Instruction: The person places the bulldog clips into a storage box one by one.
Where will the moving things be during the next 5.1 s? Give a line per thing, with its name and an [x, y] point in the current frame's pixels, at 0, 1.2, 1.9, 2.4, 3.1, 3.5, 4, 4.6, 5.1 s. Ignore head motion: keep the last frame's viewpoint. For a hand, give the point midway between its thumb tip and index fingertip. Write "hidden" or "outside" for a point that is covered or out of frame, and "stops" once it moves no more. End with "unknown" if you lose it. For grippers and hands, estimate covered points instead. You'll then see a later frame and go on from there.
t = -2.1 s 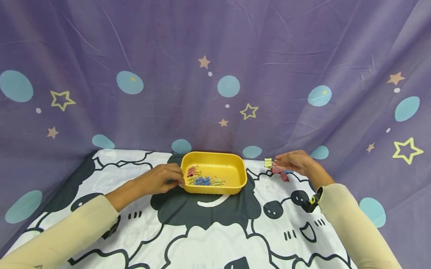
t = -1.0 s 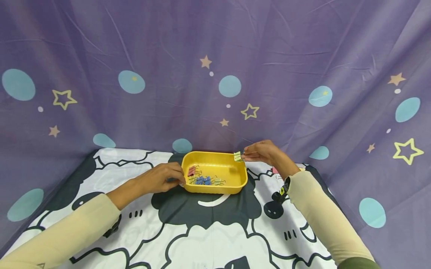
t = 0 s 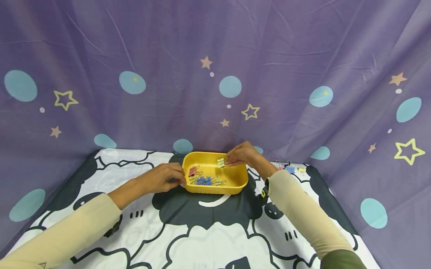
yellow bulldog clip: [221, 162] [202, 170] stops
pink bulldog clip: [285, 177] [285, 177] [285, 177] [285, 177] [285, 177] [285, 177] [285, 178] [273, 179] [265, 171]
right hand: [222, 157] [204, 161] [227, 154] [246, 152] [266, 161] [275, 170] [279, 174] [273, 174] [267, 167]

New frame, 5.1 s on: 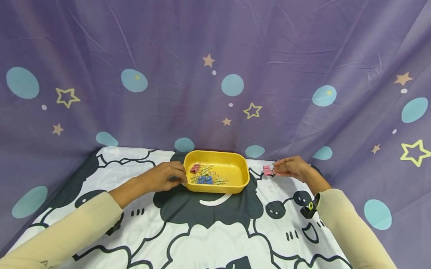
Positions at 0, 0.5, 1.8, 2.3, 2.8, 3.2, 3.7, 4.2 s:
pink bulldog clip: [267, 170] [260, 161] [235, 154] [227, 162] [218, 168] [212, 169] stops
right hand: [269, 167] [262, 159] [238, 151] [228, 158] [218, 162] [220, 162] [237, 154] [261, 151]

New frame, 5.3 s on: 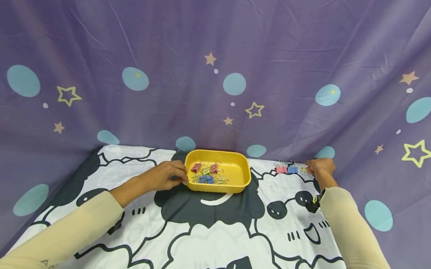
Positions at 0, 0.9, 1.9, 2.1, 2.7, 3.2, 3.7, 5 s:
yellow bulldog clip: [305, 170] [305, 170] [303, 166] [299, 162] [281, 155] [264, 155] [250, 155] [228, 165]
right hand: [305, 165] [305, 169] [304, 166] [300, 161] [281, 154] [264, 153] [251, 152] [227, 159]

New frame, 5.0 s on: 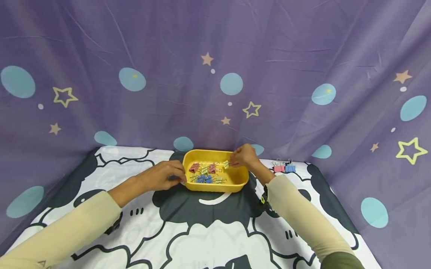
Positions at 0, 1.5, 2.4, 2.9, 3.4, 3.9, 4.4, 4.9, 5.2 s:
pink bulldog clip: [279, 169] [279, 169] [273, 171] [269, 170] [260, 164] [249, 154] [236, 157] [231, 166] [229, 168]
right hand: [225, 158] [264, 152] [271, 160] [270, 164] [263, 158] [254, 149] [239, 150] [232, 157] [228, 158]

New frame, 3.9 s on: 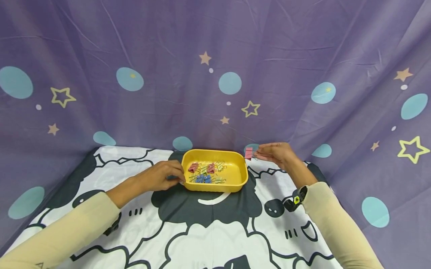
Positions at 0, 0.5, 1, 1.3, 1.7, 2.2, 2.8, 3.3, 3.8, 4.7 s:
pink bulldog clip: [249, 154] [235, 156] [230, 166] [228, 168] stops
blue bulldog clip: [288, 168] [288, 168] [288, 168] [288, 168] [288, 168] [288, 168] [288, 168] [288, 168] [287, 168] [271, 172]
right hand: [253, 149] [238, 150] [231, 157] [227, 158] [232, 157] [249, 154] [279, 160] [287, 162] [280, 160] [273, 165]

